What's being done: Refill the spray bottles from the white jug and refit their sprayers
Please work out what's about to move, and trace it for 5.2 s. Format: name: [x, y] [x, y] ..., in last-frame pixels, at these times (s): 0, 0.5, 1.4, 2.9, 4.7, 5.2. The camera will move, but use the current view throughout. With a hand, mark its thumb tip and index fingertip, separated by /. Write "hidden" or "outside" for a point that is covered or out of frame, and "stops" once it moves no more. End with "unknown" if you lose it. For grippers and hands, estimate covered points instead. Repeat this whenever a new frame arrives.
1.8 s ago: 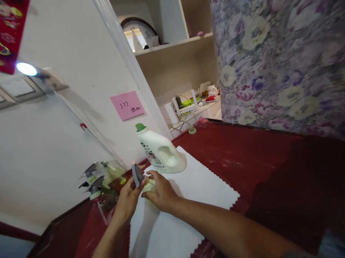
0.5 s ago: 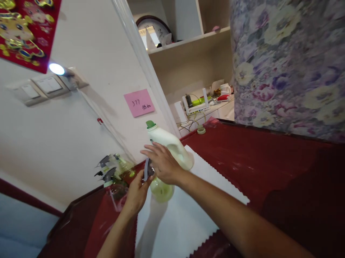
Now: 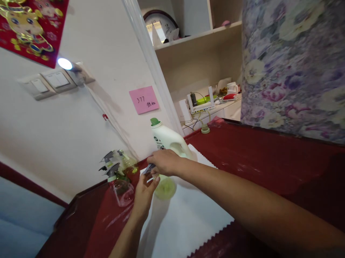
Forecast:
yellow translucent spray bottle: [165, 186] [164, 186] [164, 186] hidden hidden [198, 138]
grey trigger sprayer: [150, 169] [151, 169] [151, 168] hidden hidden [196, 124]
left hand: [159, 174]/[155, 169] [158, 173]/[158, 174] [159, 172]/[159, 170] [142, 188]/[144, 187] unknown

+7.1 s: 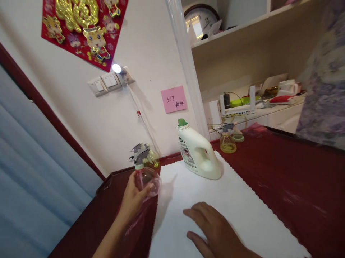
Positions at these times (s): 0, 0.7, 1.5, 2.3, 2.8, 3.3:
pink translucent spray bottle: hidden [186, 218] [185, 218] [191, 205] stops
grey and mint trigger sprayer with tube: hidden [170, 188] [127, 179] [144, 196] [150, 202] [152, 207]
right hand: [195, 232]/[183, 213] [193, 247]/[186, 197] [194, 247]/[186, 199] [194, 226]/[195, 189] [194, 225]/[196, 190] [196, 225]/[198, 191]

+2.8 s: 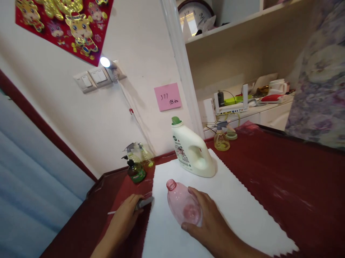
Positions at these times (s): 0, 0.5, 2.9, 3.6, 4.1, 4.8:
pink translucent spray bottle: [183, 205] [185, 206] [165, 181] stops
grey and mint trigger sprayer with tube: [143, 204] [146, 209] [143, 213] stops
white jug with green spout: [192, 150] [192, 150] [187, 159] [200, 168] [194, 165] [194, 163]
left hand: [140, 209]/[146, 201] [136, 209]/[140, 196] [168, 190]/[160, 175] [168, 189]/[161, 174] stops
right hand: [187, 226]/[190, 189] [190, 225]/[192, 190] [187, 142]/[195, 137] [194, 169]/[193, 155] [186, 172]/[186, 158] [186, 171]/[185, 156]

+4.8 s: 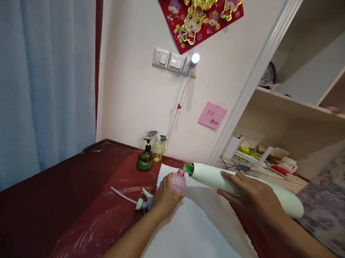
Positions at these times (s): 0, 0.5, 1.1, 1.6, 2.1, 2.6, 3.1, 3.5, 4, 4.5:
white jug with green spout: [241, 188] [243, 187] [243, 185] [244, 185] [246, 185] stops

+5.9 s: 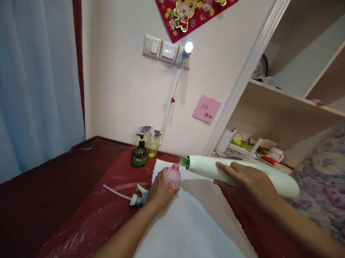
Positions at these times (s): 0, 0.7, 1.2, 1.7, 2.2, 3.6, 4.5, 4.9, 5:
white jug with green spout: [238, 174] [239, 173] [240, 173] [239, 174] [235, 176] [201, 162] stops
left hand: [175, 187]/[168, 168] [175, 187]/[168, 168] [175, 187]/[168, 168] [175, 187]/[168, 168] [176, 187]/[168, 168] [172, 181]/[165, 165] [167, 182]/[164, 171] [132, 203]/[144, 191] [129, 206]/[142, 193]
right hand: [218, 177]/[218, 166] [218, 177]/[219, 165] [219, 179]/[219, 165] [218, 178]/[219, 166] [216, 179]/[219, 167] [178, 170]/[183, 157] [170, 175]/[174, 161] stops

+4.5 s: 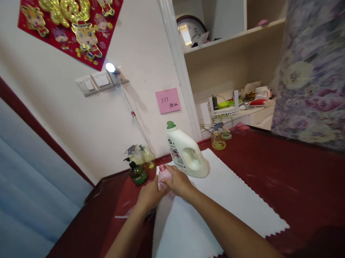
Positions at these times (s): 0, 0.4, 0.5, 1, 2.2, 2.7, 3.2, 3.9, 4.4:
grey and mint trigger sprayer with tube: [148, 214] [149, 212] [149, 212] [121, 174] [156, 158] [158, 159] stops
left hand: [165, 186]/[161, 177] [141, 221]/[149, 206] [142, 225]/[150, 207] [125, 180]/[125, 175] [161, 160]/[159, 160] [164, 162]/[161, 160] [163, 164]/[161, 162] stops

